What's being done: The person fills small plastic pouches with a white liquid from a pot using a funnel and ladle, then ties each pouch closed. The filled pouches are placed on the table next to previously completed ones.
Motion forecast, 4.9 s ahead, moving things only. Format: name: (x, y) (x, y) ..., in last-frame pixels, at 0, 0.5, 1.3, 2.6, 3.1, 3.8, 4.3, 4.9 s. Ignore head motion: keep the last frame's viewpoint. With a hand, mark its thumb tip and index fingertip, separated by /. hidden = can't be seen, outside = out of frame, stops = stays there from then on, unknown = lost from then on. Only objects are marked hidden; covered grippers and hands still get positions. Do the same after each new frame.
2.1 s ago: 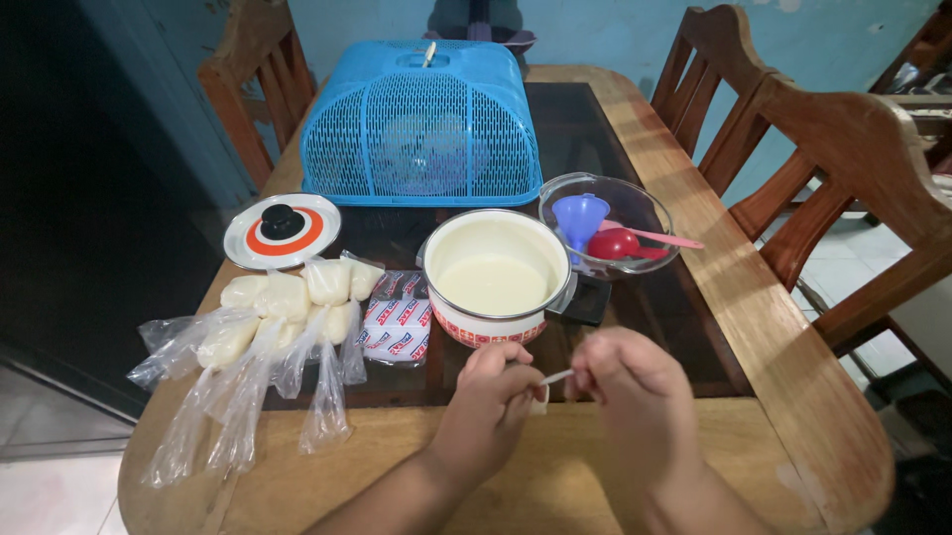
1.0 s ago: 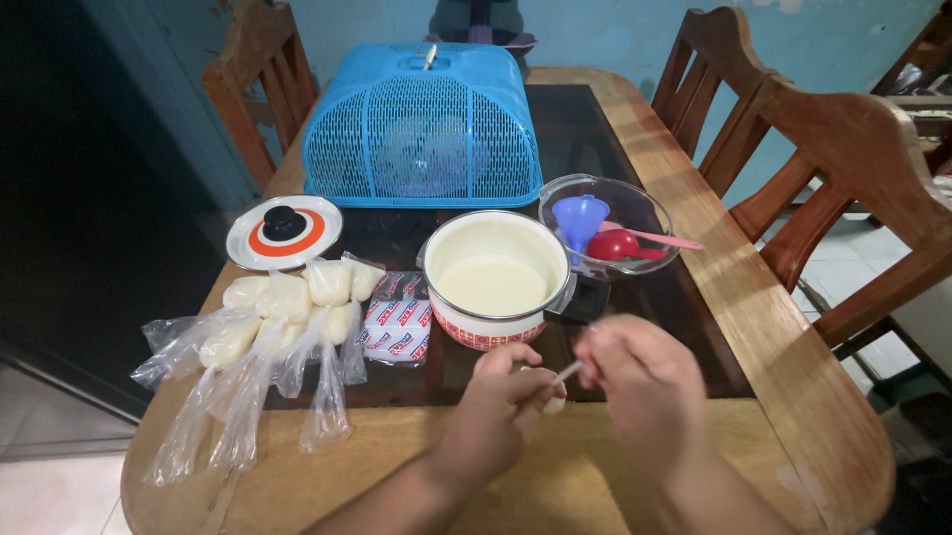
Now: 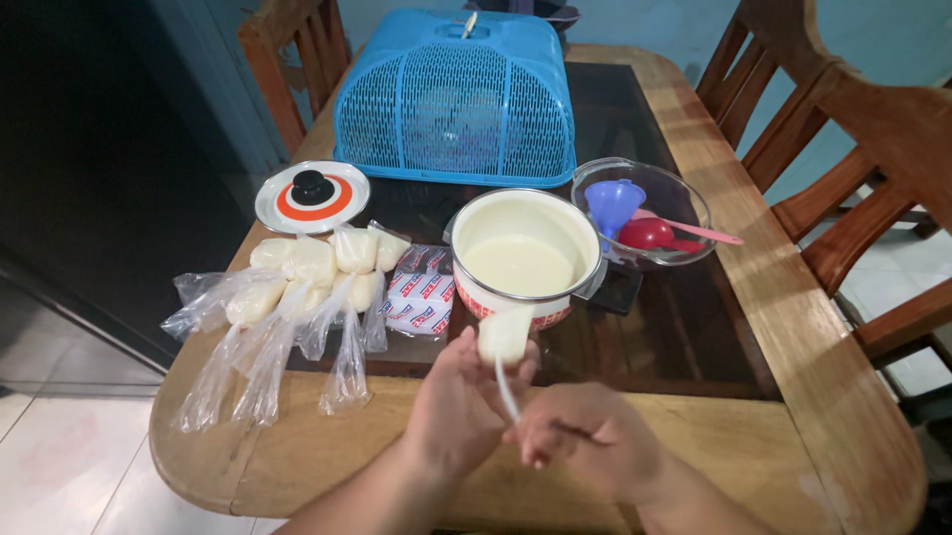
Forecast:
clear plastic pouch of white liquid: (504, 336) (376, 299) hidden (316, 354) stops
clear plastic pouch: hidden hidden hidden hidden hidden (442, 371) (535, 354) (531, 325)
left hand: (474, 336)/(498, 328) (397, 321)/(347, 283) (385, 345)/(380, 329) (402, 325)/(408, 310) (411, 324)/(417, 311) (410, 313)/(422, 306) (487, 369)/(508, 345) (436, 319)/(440, 309)
right hand: (537, 438)/(538, 453) (513, 399)/(504, 356) (515, 388)/(511, 364) (436, 337)/(429, 335) (418, 336)/(416, 327) (488, 420)/(490, 421) (634, 313)/(610, 306) (647, 302)/(632, 304)

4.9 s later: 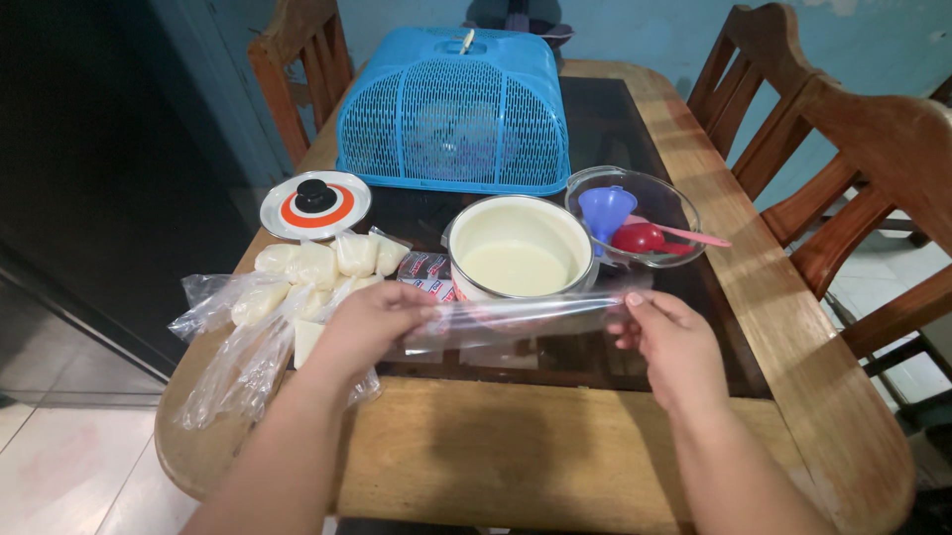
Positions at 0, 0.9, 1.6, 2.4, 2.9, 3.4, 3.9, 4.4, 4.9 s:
clear plastic pouch: (524, 321) (519, 422) (508, 426) (521, 430) (533, 435) (540, 439) (516, 430) (512, 449) (522, 426)
blue plastic funnel: (605, 210) (605, 210) (615, 211) (637, 197) (593, 264) (592, 276) (570, 294) (558, 311) (518, 285)
left hand: (431, 315)/(436, 306) (574, 382)/(562, 308) (545, 343)/(547, 326) (528, 326)/(522, 305) (539, 334)/(534, 310) (545, 331)/(538, 300) (535, 322)/(523, 294) (533, 366)/(526, 360) (516, 333)/(514, 318)
right hand: (635, 298)/(621, 300) (572, 333)/(569, 319) (631, 203)/(637, 182) (681, 198)/(698, 202) (634, 269)/(649, 266) (636, 288)/(653, 285) (608, 306)/(623, 301) (598, 324)/(611, 317) (651, 261)/(644, 236)

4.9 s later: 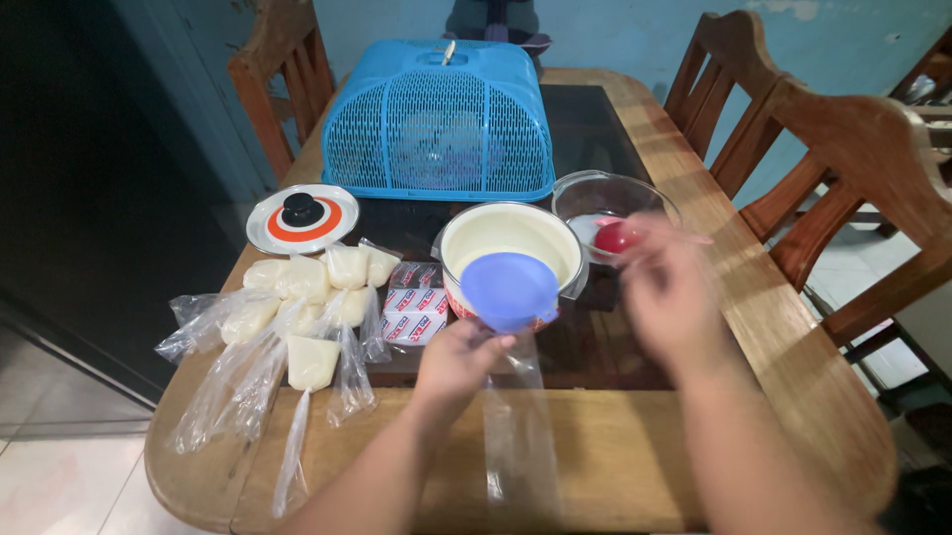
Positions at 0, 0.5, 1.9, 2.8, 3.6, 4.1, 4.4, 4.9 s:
clear plastic pouch: (519, 431) (509, 420) (490, 399) stops
blue plastic funnel: (509, 291) (471, 278) (445, 265) (438, 263) (445, 263) (444, 266) (438, 263) (436, 263)
red measuring scoop: (614, 238) (624, 241) (495, 263) (489, 286) (525, 292) (493, 251) (523, 245) (497, 267)
left hand: (509, 339)/(506, 324) (478, 324)/(476, 306) (457, 311)/(459, 305) (454, 308)/(451, 309) (458, 310)/(454, 313) (457, 313)/(454, 310) (455, 310)/(455, 310) (453, 309)/(448, 306)
right hand: (636, 262)/(628, 238) (680, 256)/(664, 252) (514, 272)/(503, 269) (515, 290)/(505, 284) (556, 290)/(550, 284) (508, 253)/(499, 254) (540, 263)/(548, 248) (527, 267)/(515, 266)

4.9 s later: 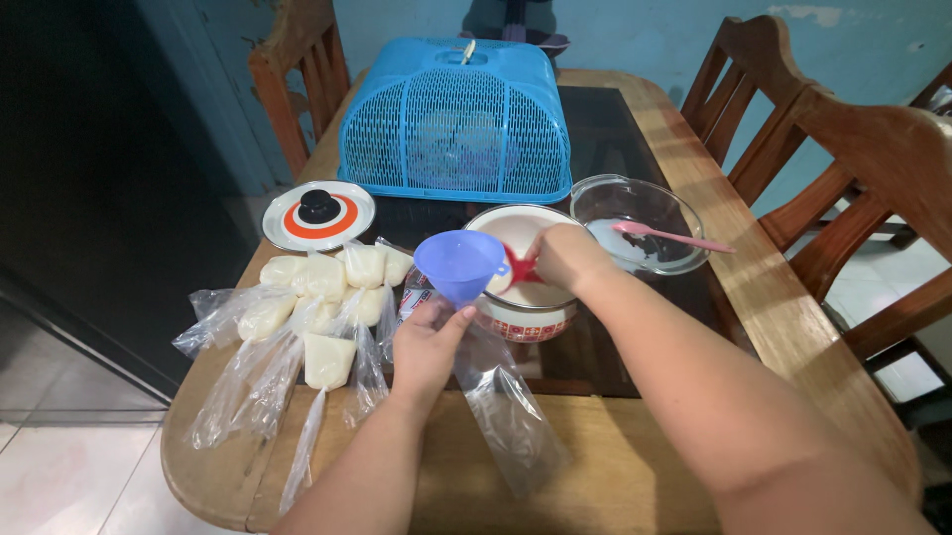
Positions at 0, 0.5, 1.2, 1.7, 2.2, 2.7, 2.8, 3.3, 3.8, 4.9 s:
clear plastic pouch: (504, 401) (503, 395) (510, 419) (516, 417) (508, 348) (517, 327) (518, 328) (521, 334) (518, 327) (490, 320)
blue plastic funnel: (458, 265) (456, 264) (498, 278) (513, 275) (535, 218) (544, 188) (540, 187) (532, 202) (523, 193) (506, 187)
red measuring scoop: (513, 269) (510, 269) (548, 216) (531, 240) (554, 187) (575, 154) (568, 158) (552, 174) (593, 202) (535, 263)
left hand: (470, 311)/(465, 308) (469, 311)/(465, 319) (494, 327)/(480, 317) (509, 315)/(501, 310) (529, 271)/(514, 257) (544, 240)/(531, 220) (546, 239)/(536, 221) (544, 254)/(528, 235) (533, 258)/(525, 235) (507, 255)/(498, 236)
right hand: (544, 270)/(531, 269) (564, 255)/(545, 254) (627, 222)/(608, 215) (622, 228)/(601, 220) (653, 192)/(633, 179) (681, 162)/(667, 143) (676, 169)/(658, 164) (673, 195)/(661, 186) (621, 195)/(615, 181) (584, 241)/(576, 234)

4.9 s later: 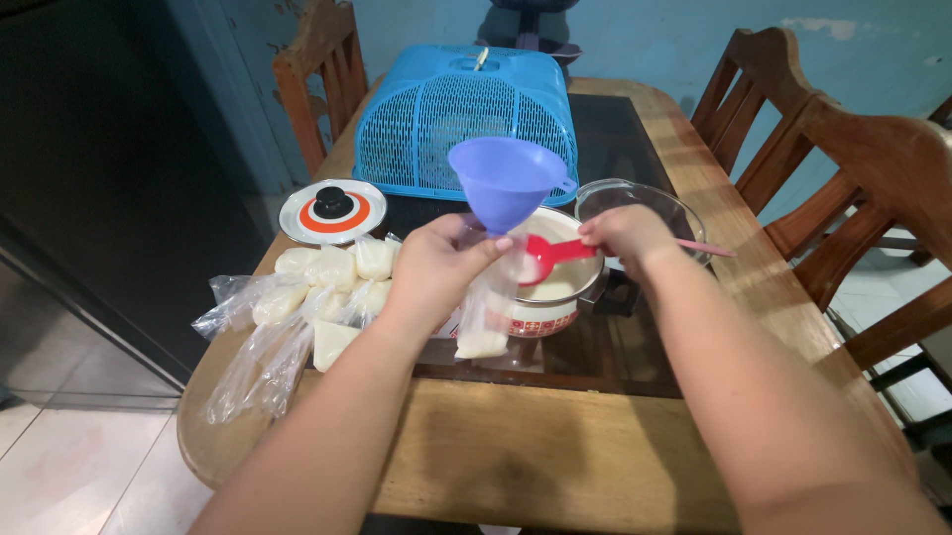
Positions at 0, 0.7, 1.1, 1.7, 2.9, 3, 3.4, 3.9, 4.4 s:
clear plastic pouch: (488, 305) (490, 313) (499, 309) (523, 305) (519, 307) (517, 307) (510, 309) (499, 310) (503, 310)
blue plastic funnel: (506, 180) (518, 187) (545, 178) (551, 185) (544, 190) (544, 183) (533, 181) (514, 183) (534, 188)
red measuring scoop: (537, 259) (583, 134) (564, 121) (567, 146) (561, 140) (591, 98) (553, 261) (543, 241) (590, 88)
left hand: (505, 243)/(498, 227) (516, 247)/(508, 234) (537, 235)/(528, 227) (548, 237)/(543, 225) (541, 242)/(539, 228) (536, 243)/(534, 229) (529, 243)/(526, 229) (512, 245)/(506, 231) (527, 247)/(521, 240)
right hand: (584, 239)/(577, 231) (675, 129)/(663, 127) (680, 94)/(671, 87) (672, 113)/(673, 101) (677, 145)/(689, 140) (708, 122)/(725, 106) (570, 245)/(571, 241) (599, 225)/(597, 220) (697, 94)/(698, 84)

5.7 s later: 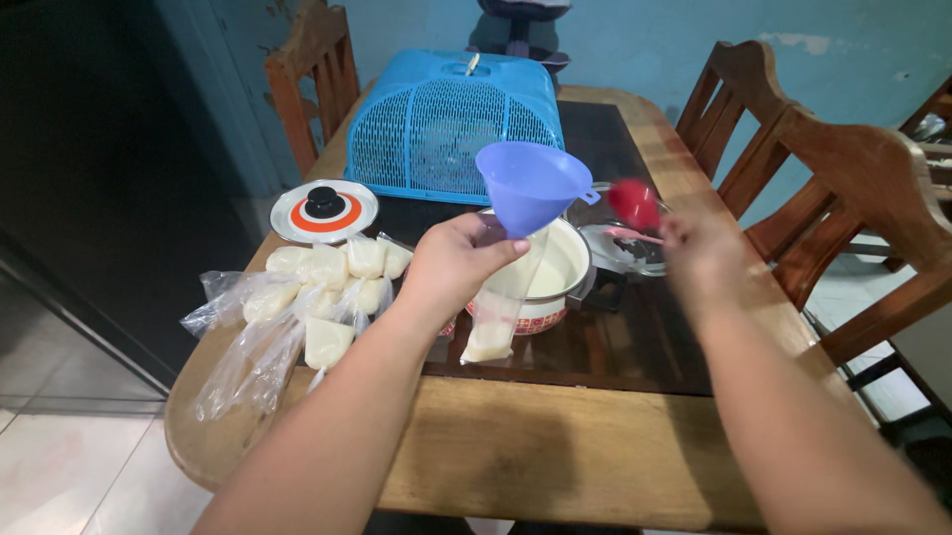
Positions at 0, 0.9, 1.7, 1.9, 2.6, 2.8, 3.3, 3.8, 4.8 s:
clear plastic pouch: (498, 305) (522, 313) (521, 311) (518, 307) (517, 328) (527, 315) (530, 283) (534, 294) (535, 270)
blue plastic funnel: (533, 184) (547, 194) (646, 149) (631, 206) (615, 228) stops
red measuring scoop: (635, 204) (635, 250) stops
left hand: (523, 244)/(520, 228) (542, 255)/(540, 247) (533, 251)/(540, 242) (532, 250)/(538, 241) (561, 248)/(558, 246) (547, 262)/(520, 201) (546, 296)/(553, 296) (545, 286)/(558, 280) (551, 293)/(556, 300)
right hand: (671, 230)/(671, 224) (590, 219)/(589, 189) (682, 176)/(681, 167) (634, 238)/(645, 226) (527, 306)/(550, 307) (539, 260)/(534, 259) (514, 239)/(518, 249) (528, 220)/(514, 240) (545, 245)/(522, 254)

